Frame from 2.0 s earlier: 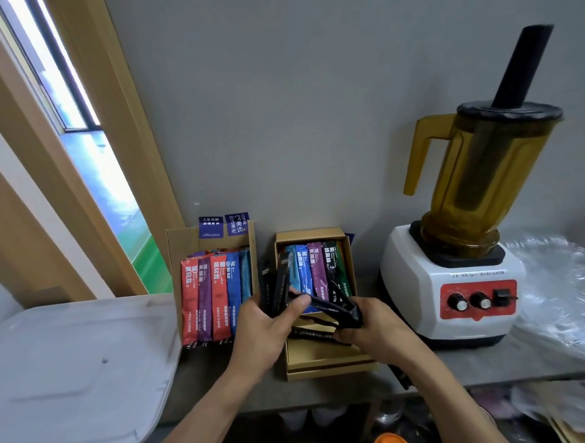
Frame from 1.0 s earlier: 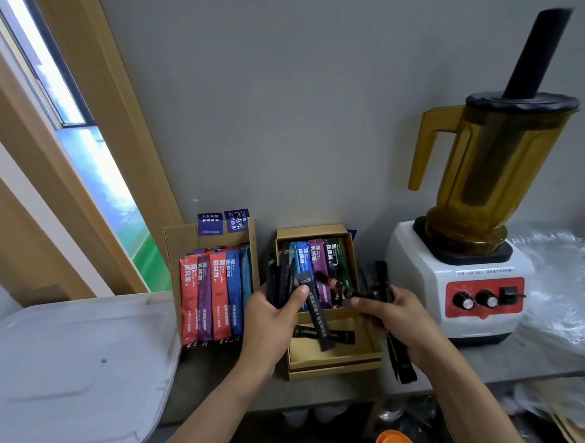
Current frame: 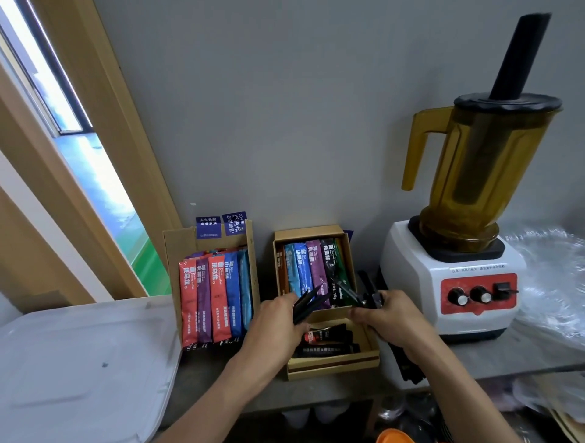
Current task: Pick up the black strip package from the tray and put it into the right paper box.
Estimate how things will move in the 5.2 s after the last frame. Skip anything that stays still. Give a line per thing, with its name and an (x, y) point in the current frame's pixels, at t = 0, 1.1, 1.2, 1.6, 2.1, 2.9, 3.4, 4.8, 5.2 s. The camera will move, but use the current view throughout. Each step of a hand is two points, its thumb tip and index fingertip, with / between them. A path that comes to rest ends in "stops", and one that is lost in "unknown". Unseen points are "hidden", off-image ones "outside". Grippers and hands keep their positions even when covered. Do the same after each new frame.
bunch of black strip packages: (307, 304) (269, 276) (270, 275) (296, 277) (310, 293) (293, 290) (290, 289) (284, 282) (288, 286)
bunch of black strip packages: (388, 324) (388, 325) (384, 332) (384, 321) (386, 301) (385, 319) (385, 311) (369, 299) (374, 302)
black strip package: hidden (321, 305) (318, 309) (307, 310) hidden hidden hidden hidden hidden
black strip package: hidden hidden hidden hidden (355, 312) (336, 312) (326, 312) (317, 328) (317, 328)
left hand: (312, 321)/(307, 297) (294, 286)/(292, 285) (299, 284)/(296, 285) (317, 289)/(312, 279) (328, 314)/(323, 312) (315, 318)/(307, 305) (303, 305)/(304, 292) (306, 297)/(301, 295) (312, 305)/(305, 298)
right hand: (347, 312)/(355, 310) (348, 315)/(350, 314) (343, 334)/(347, 329) (343, 301)/(348, 303) (362, 263)/(363, 271) (351, 293)/(349, 292) (354, 305)/(355, 301) (351, 256)/(350, 282) (346, 275)/(342, 282)

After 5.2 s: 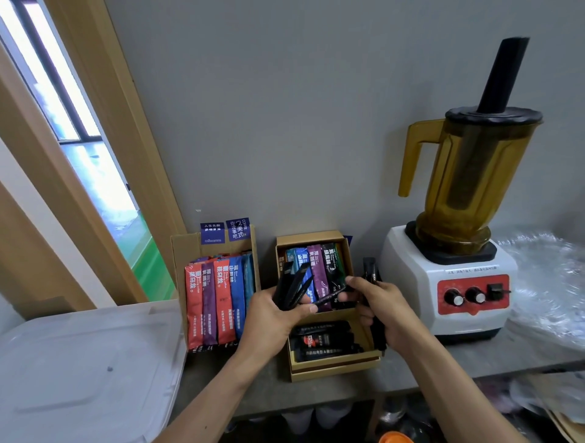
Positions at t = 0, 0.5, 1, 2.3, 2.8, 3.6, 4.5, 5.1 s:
bunch of black strip packages: (292, 288) (280, 281) (296, 288) (273, 274) (276, 279) (300, 286) (294, 281) (284, 283)
bunch of black strip packages: (374, 303) (375, 305) (368, 297) (382, 318) (380, 310) (369, 303) (371, 307) (381, 303)
black strip package: hidden hidden hidden (324, 283) (322, 288) (322, 338) hidden hidden
black strip package: hidden hidden hidden hidden hidden hidden (329, 289) (328, 303)
left hand: (315, 307)/(308, 299) (299, 296)/(297, 282) (318, 303)/(313, 297) (298, 279)/(301, 271) (299, 293)/(300, 279) (327, 306)/(317, 304) (311, 293)/(311, 290) (301, 293)/(299, 286)
right hand: (347, 277)/(343, 285) (349, 295)/(343, 283) (336, 280)/(337, 284) (349, 278)/(338, 291) (351, 290)/(343, 280) (370, 256)/(365, 275) (348, 260)/(341, 280) (350, 285)/(345, 278)

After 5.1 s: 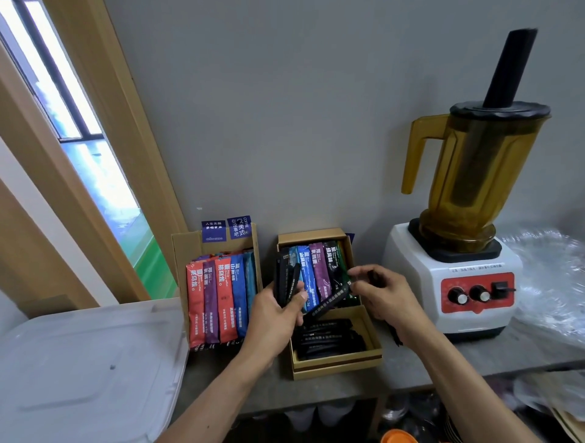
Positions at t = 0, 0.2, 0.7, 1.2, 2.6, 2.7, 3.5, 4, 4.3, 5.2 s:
bunch of black strip packages: (286, 281) (288, 280) (311, 288) (296, 286) (288, 279) (286, 278) (296, 281) (288, 282) (288, 288) (292, 282)
bunch of black strip packages: (384, 301) (382, 317) (361, 300) (368, 307) (370, 311) (372, 301) hidden hidden hidden hidden
black strip package: (330, 301) (325, 331) hidden hidden hidden hidden hidden hidden hidden hidden
black strip package: hidden hidden (351, 301) (328, 290) (324, 325) (323, 323) hidden hidden hidden hidden
black strip package: hidden hidden hidden hidden hidden hidden (329, 290) (326, 325) (321, 327) hidden
black strip package: hidden hidden hidden hidden hidden hidden hidden (295, 290) (295, 300) (320, 302)
left hand: (303, 291)/(301, 285) (311, 292)/(304, 284) (345, 318)/(330, 302) (318, 304)/(310, 292) (313, 292)/(302, 284) (310, 294)/(302, 286) (317, 297)/(314, 296) (292, 288)/(300, 288) (293, 291)/(298, 292) (312, 298)/(302, 284)
right hand: (353, 283)/(348, 276) (347, 310)/(345, 312) (369, 259)/(359, 277) (345, 270)/(339, 279) (331, 309)/(338, 303) (337, 276)/(347, 285) (340, 276)/(332, 282) (334, 322)/(333, 316) (327, 341)/(323, 334) (346, 287)/(344, 271)

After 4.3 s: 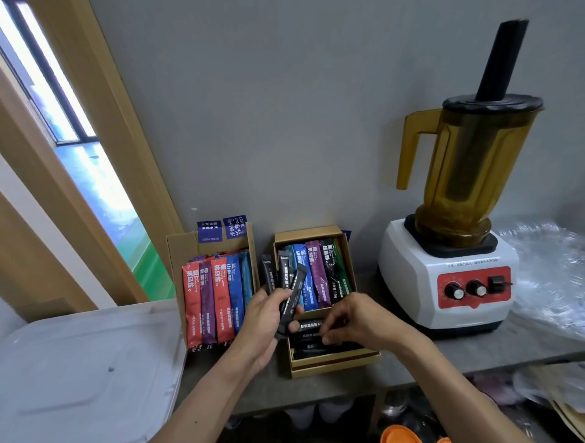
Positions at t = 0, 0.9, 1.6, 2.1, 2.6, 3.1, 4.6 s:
black strip package: (292, 299) (316, 301) (321, 319) hidden hidden hidden hidden
black strip package: hidden hidden (291, 286) (311, 287) (318, 319) hidden hidden
left hand: (290, 289)/(294, 290) (308, 296)/(298, 283) (291, 287)/(298, 291) (308, 297)/(303, 284) (291, 287)/(296, 282) (301, 292)/(305, 287) (296, 293)/(306, 292)
right hand: (324, 339)/(320, 332) (342, 285)/(340, 269) (329, 315)/(331, 304) (317, 284)/(317, 289) (334, 306)/(334, 305) (326, 343)/(321, 333) (339, 292)/(335, 290)

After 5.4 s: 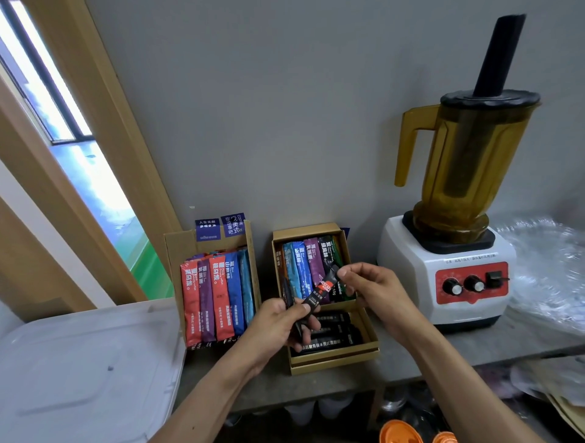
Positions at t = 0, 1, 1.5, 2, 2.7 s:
black strip package with red label: (321, 290) (323, 331) stops
black strip package: hidden (295, 289) (318, 299) (327, 317) (320, 318)
left hand: (308, 305)/(317, 310) (288, 300)/(301, 285) (300, 305)/(309, 296) (318, 323)/(321, 306) (317, 332)/(315, 312)
right hand: (342, 271)/(340, 278) (340, 311)/(338, 311) (339, 280)/(334, 271) (342, 303)/(342, 299) (332, 329)/(330, 316)

